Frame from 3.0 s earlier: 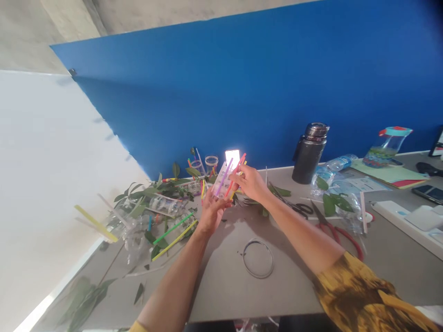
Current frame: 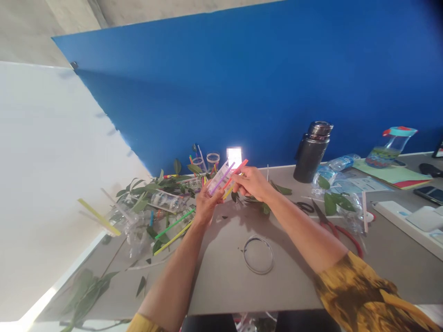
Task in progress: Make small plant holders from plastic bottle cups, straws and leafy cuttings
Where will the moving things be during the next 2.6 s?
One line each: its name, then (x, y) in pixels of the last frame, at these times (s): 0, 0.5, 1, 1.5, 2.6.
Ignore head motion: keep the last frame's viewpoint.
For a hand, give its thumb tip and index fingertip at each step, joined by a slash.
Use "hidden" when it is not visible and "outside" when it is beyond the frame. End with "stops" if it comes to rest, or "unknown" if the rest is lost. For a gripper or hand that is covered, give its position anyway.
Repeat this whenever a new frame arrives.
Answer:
clear plastic cup holder with colored straws: (223, 181) (225, 180) (226, 181) (225, 180) (225, 192)
right hand: (228, 176)/(232, 179) (224, 183)/(232, 185) (227, 185)/(232, 184) (227, 179)/(229, 174) (233, 198)/(229, 189)

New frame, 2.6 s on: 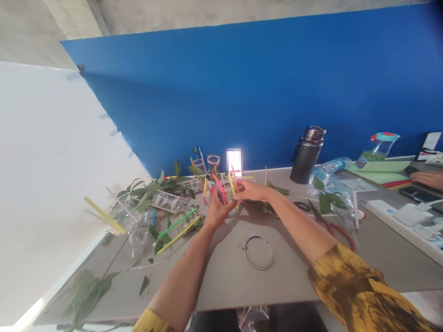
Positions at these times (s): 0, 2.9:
right hand: (234, 198)/(230, 189) (247, 171)/(247, 177)

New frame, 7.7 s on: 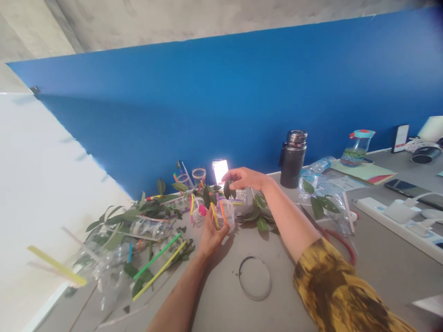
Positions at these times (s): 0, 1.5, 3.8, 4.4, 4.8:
dark green oval leaf: (227, 190) (231, 200) stops
green leaf cutting: (181, 186) (170, 183) (208, 183) (205, 180) (202, 182)
right hand: (229, 188)/(222, 183) (184, 193)/(181, 191) (215, 194)/(220, 192) (211, 195)/(217, 193) (209, 195)/(215, 194)

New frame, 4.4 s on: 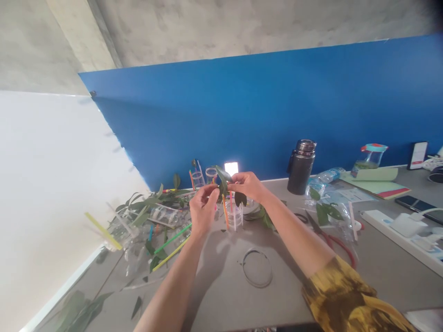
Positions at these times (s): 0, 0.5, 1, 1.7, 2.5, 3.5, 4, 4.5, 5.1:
green leaf cutting: (223, 174) (221, 176) (224, 177) (224, 178) (220, 184) (228, 190) stops
left hand: (218, 190)/(218, 187) (222, 184)/(218, 191) (220, 181)/(219, 188) (226, 201)/(225, 199) (227, 201)/(225, 201) (196, 192)/(199, 193) unknown
right hand: (225, 189)/(229, 189) (224, 187)/(228, 188) (225, 185)/(226, 184) (227, 184)/(229, 183) (226, 187)/(226, 190) (235, 176)/(235, 181) stops

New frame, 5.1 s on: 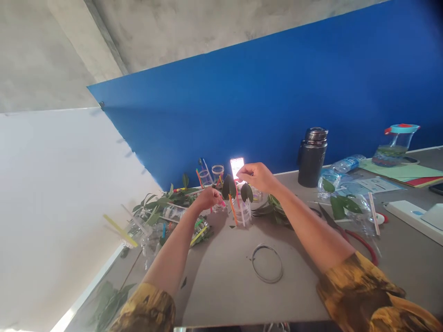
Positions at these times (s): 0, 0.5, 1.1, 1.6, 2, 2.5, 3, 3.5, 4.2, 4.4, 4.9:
pink flower: (221, 203) (214, 187) (234, 174) (237, 174) (243, 173) (230, 171) (228, 175) (228, 174) (227, 172) (227, 173) (229, 175)
left hand: (221, 201)/(216, 201) (214, 184)/(211, 187) (230, 175)/(228, 174) (221, 169)/(219, 171) (221, 166)/(221, 173) (232, 180)/(229, 179) (233, 181)/(230, 180) (234, 182)/(226, 178) stops
right hand: (238, 175)/(239, 181) (241, 175)/(241, 181) (235, 169)/(241, 180) (237, 170)/(242, 177) (240, 171)/(247, 177) (231, 168)/(236, 175) (232, 172)/(236, 178) (232, 171)/(237, 178) (230, 171)/(238, 179) (230, 170)/(238, 178) (235, 174)/(233, 171)

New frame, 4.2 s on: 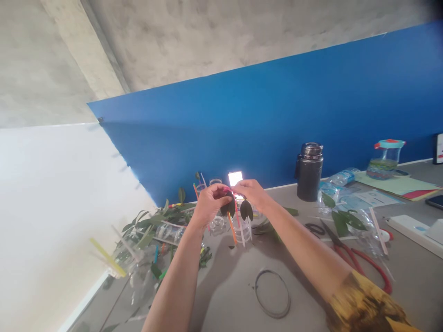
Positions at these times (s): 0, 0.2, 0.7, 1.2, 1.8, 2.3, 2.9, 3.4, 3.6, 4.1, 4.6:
light green leaf: hidden hidden hidden hidden hidden hidden hidden hidden hidden (203, 200) (206, 177)
left hand: (234, 198)/(230, 190) (235, 199)/(228, 191) (235, 199)/(229, 192) (235, 199)/(229, 194) (235, 200)/(230, 192) (225, 207)/(222, 194) (196, 201)/(195, 200) unknown
right hand: (230, 188)/(238, 195) (230, 186)/(238, 195) (235, 190)/(232, 187) (235, 193)/(232, 195) (244, 193)/(236, 196) (249, 183)/(244, 185) (248, 186)/(244, 188) (247, 190)/(246, 194) (247, 191)/(245, 195) (248, 190)/(244, 192) (246, 187)/(243, 191)

